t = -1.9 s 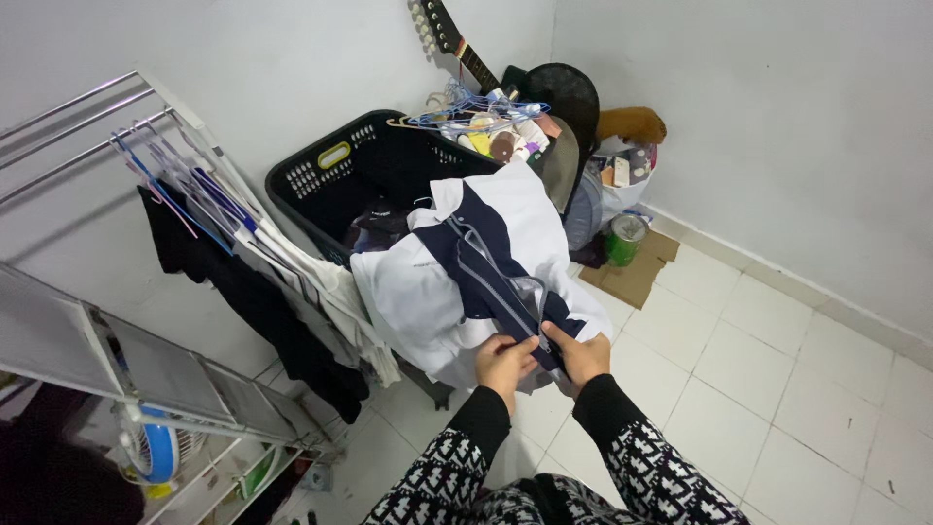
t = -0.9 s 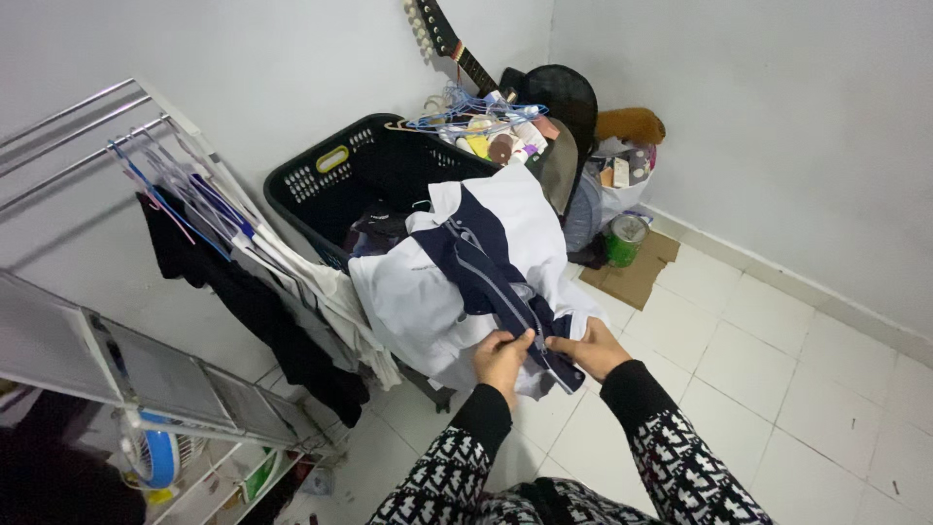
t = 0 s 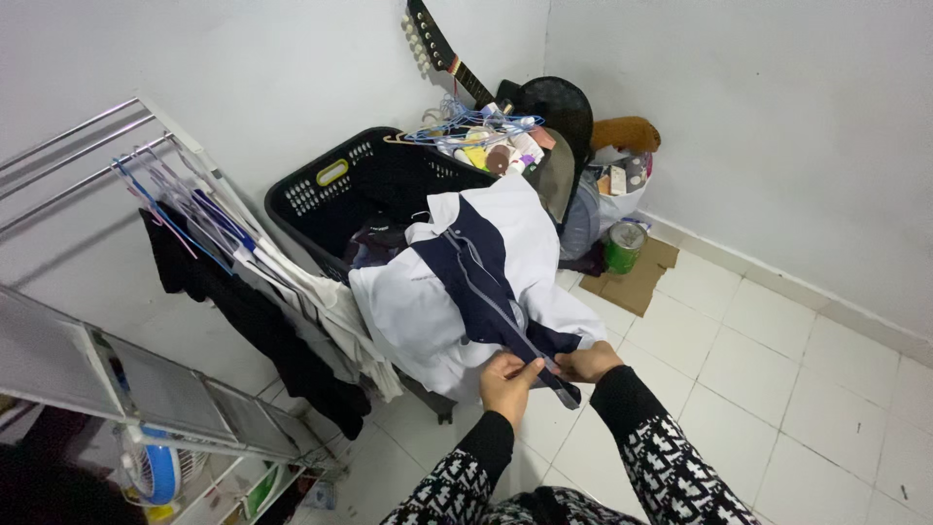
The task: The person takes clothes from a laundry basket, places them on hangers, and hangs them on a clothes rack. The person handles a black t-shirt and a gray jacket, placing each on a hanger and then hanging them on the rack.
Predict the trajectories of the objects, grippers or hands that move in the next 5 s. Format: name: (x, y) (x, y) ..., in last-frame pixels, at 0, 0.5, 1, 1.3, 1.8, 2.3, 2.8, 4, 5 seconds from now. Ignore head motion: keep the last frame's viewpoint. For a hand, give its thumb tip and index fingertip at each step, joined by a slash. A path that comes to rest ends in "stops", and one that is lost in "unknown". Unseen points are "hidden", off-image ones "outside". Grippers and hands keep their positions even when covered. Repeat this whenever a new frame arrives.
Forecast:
gray jacket with navy zip panel: (475, 292) (471, 290) (478, 289) (479, 290) (477, 288) (490, 303) (489, 304) (455, 266) (455, 259)
left hand: (539, 364)/(528, 366) (525, 338)/(503, 352) (548, 342)/(533, 347) (550, 341)/(538, 343) (551, 324)/(518, 299) (513, 299)/(504, 297) (477, 271)/(475, 274) (448, 225)/(440, 224) (427, 208)/(421, 212)
right hand: (558, 357)/(563, 365) (563, 339)/(562, 345) (570, 337)/(566, 335) (565, 349)/(565, 337) (574, 340)/(569, 330) (586, 347)/(587, 346) (594, 352)/(623, 351) (509, 292)/(507, 282) (511, 293)/(514, 278)

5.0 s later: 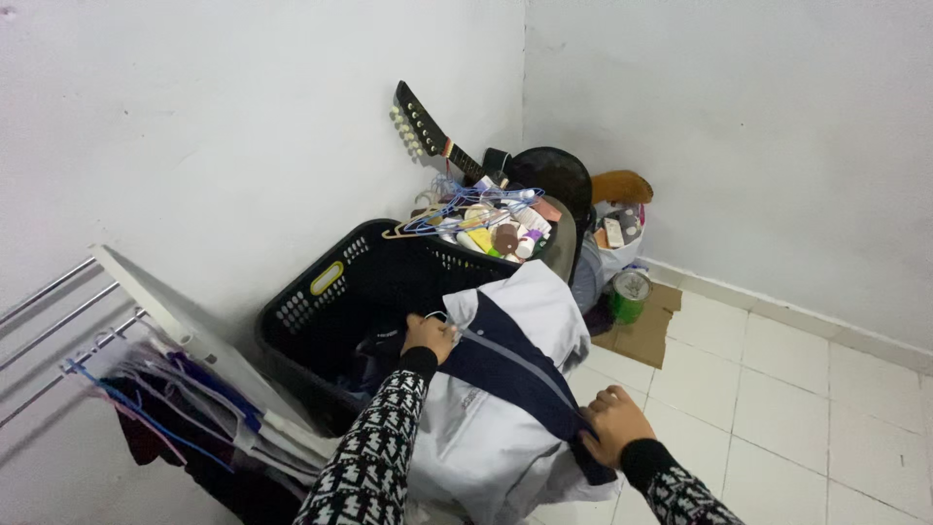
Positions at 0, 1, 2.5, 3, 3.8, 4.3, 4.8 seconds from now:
gray jacket with navy zip panel: (503, 394) (515, 412) (782, 456) (769, 460) (791, 451) (787, 440) (797, 462)
pale mint wire hanger: (439, 319) (552, 295) (841, 308) (847, 313) (873, 300) (890, 300) (886, 297)
left hand: (455, 330)/(447, 333) (506, 372)/(485, 360) (750, 315)/(731, 311) (742, 304)/(732, 316) (751, 319)/(721, 322) (733, 351)/(749, 352) (809, 334)/(782, 319)
right hand: (585, 436)/(582, 414) (550, 286)/(548, 289) (887, 335)/(903, 337) (902, 323)/(906, 344) outside/(921, 323) outside outside/(918, 324)

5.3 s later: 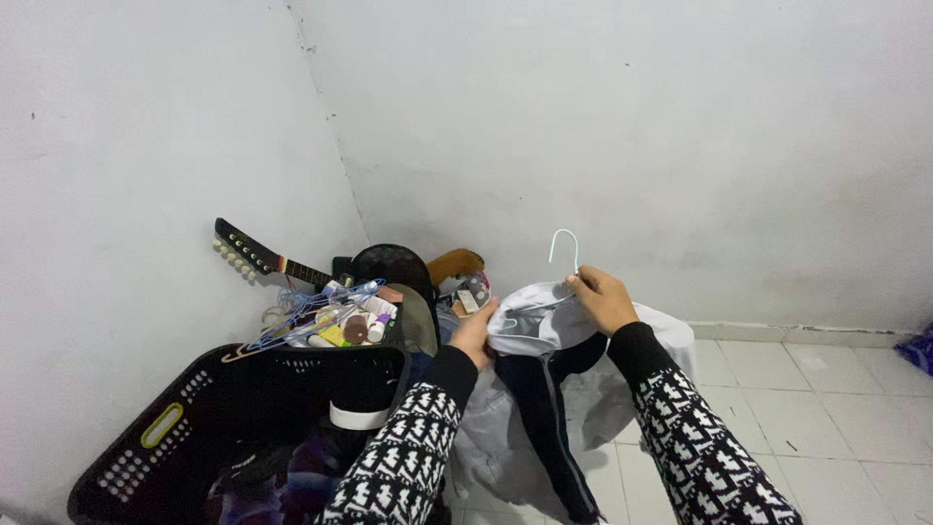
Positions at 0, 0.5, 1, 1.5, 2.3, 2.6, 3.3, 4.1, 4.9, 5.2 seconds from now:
gray jacket with navy zip panel: (557, 397) (557, 398) (554, 384) (551, 387) (543, 397) (529, 411) (536, 419) (517, 412) stops
pale mint wire hanger: (567, 287) (582, 279) (581, 272) (581, 271) (565, 296) (568, 312) (548, 311) (540, 304) (535, 299) (544, 310)
left hand: (492, 296)/(507, 306) (498, 335)/(505, 350) (517, 324)/(521, 321) (494, 316)/(510, 313) (522, 318)/(505, 306) (526, 330)/(513, 304) (504, 318)/(492, 329) (499, 309)/(485, 323) (501, 305)/(483, 317) (510, 305)/(496, 326)
right hand: (570, 278)/(578, 290) (584, 267)/(589, 281) (583, 260)/(582, 272) (582, 260)/(584, 275) (572, 294)/(583, 268) (583, 306)/(581, 312) (574, 312)/(589, 331) (581, 331)/(575, 325) (569, 319)/(580, 333) (552, 309)/(554, 302)

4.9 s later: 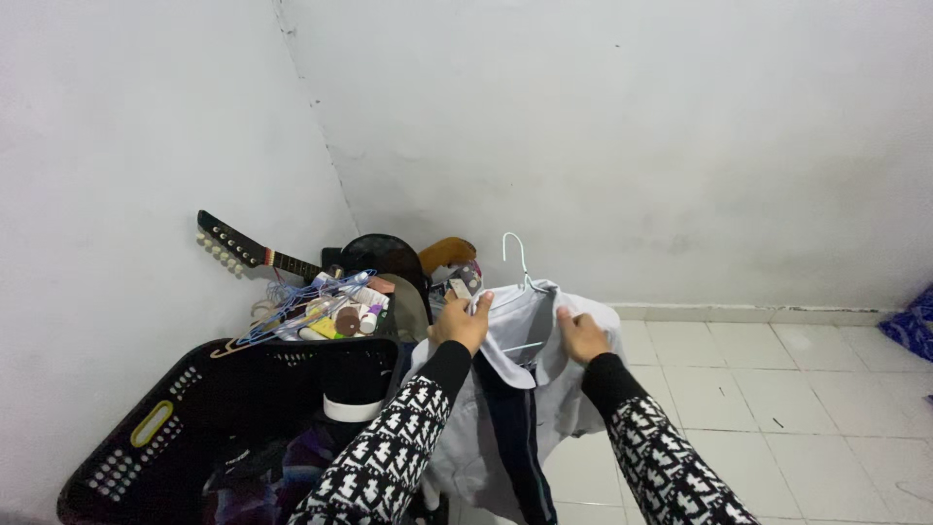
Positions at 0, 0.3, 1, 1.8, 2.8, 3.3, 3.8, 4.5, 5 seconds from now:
gray jacket with navy zip panel: (518, 408) (511, 410) (540, 396) (536, 400) (530, 392) (544, 370) (578, 357) (590, 390) (541, 463)
pale mint wire hanger: (526, 289) (536, 301) (540, 313) (556, 303) (550, 284) (554, 249) (612, 238) (569, 266) (546, 316)
left hand: (492, 296)/(474, 308) (501, 296)/(487, 317) (507, 304)/(509, 317) (496, 335)/(492, 320) (501, 296)/(499, 292) (490, 288)/(483, 261) (484, 292)/(467, 287) (515, 299)/(514, 292) (485, 340)/(484, 331)
right hand: (561, 309)/(572, 323) (544, 300)/(547, 293) (551, 308)/(551, 301) (565, 291)/(567, 291) (564, 276)/(567, 271) (573, 252)/(566, 243) (640, 240)/(623, 228) (641, 253)/(628, 248) (694, 335)/(679, 316)

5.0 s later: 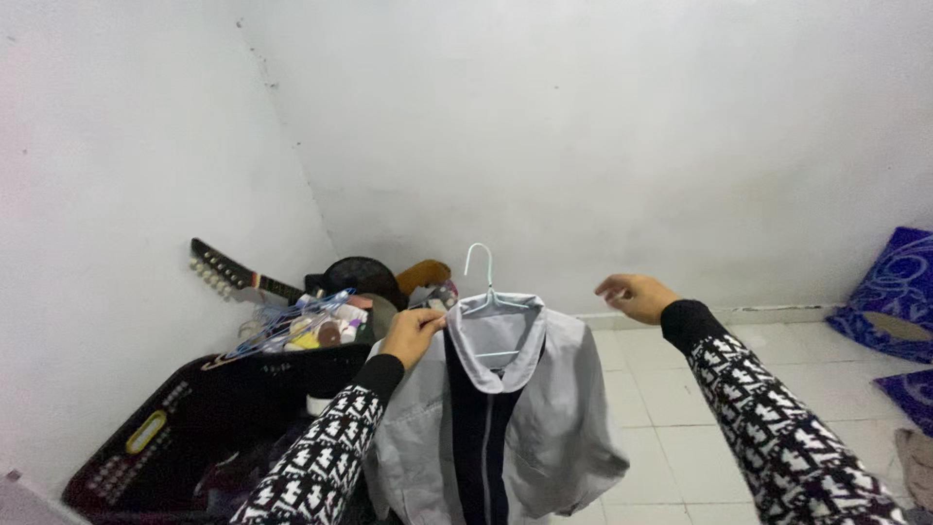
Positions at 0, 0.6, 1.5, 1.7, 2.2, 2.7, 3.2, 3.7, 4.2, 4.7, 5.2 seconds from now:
gray jacket with navy zip panel: (493, 414) (529, 415) (541, 417) (540, 419) (544, 417) (521, 462) outside outside outside outside outside
pale mint wire hanger: (491, 299) (507, 298) (524, 288) (524, 291) (507, 307) (449, 355) outside outside outside outside outside
left hand: (444, 320)/(444, 314) (457, 324)/(455, 318) (481, 321)/(477, 314) (482, 323)/(478, 316) (467, 348)/(468, 338) (404, 419)/(405, 410) outside outside outside outside outside
right hand: (609, 309)/(598, 296) (605, 317)/(610, 306) (619, 327)/(624, 319) (620, 335)/(619, 324) (634, 314)/(627, 302) (531, 364)/(529, 367) outside outside outside outside outside

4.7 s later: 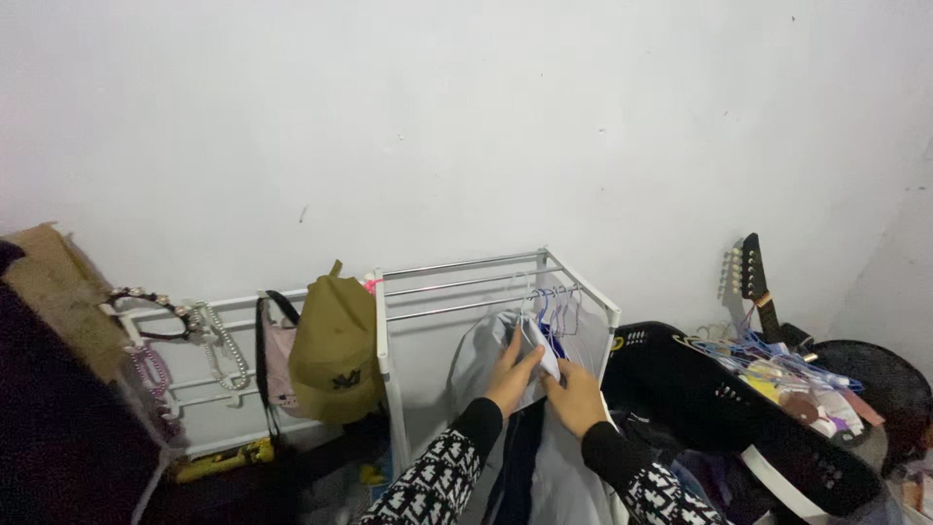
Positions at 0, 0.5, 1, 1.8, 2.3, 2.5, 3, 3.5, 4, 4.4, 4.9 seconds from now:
gray jacket with navy zip panel: (525, 430) (513, 440) (523, 458) (514, 437) (514, 437) (514, 437) hidden hidden hidden hidden hidden
pale mint wire hanger: (525, 321) (523, 337) (524, 342) (502, 334) (502, 334) (502, 334) (502, 334) (502, 334) (502, 334) hidden hidden
black t-shirt with white trim: (758, 437) (758, 437) (758, 437) (758, 437) (758, 437) (758, 437) (765, 452) (752, 453) (708, 407) (669, 396) (768, 395)
left hand: (540, 349)/(520, 325) (535, 374)/(518, 344) (537, 381)/(501, 357) (673, 468)/(660, 426) (712, 487)/(707, 493) (709, 474)/(704, 473) (724, 443)/(729, 427) (736, 466)/(737, 463) (720, 427)/(715, 420) (657, 387)/(641, 371) (724, 375)/(710, 344)
right hand: (544, 374)/(548, 370) (538, 399)/(546, 397) (532, 420)/(546, 399) (698, 496)/(703, 493) (812, 505)/(814, 502) (809, 484)/(813, 479) (777, 477)/(822, 453) (772, 507)/(764, 494) (688, 392)/(698, 379) (675, 394)/(685, 380) (803, 368)/(801, 368)

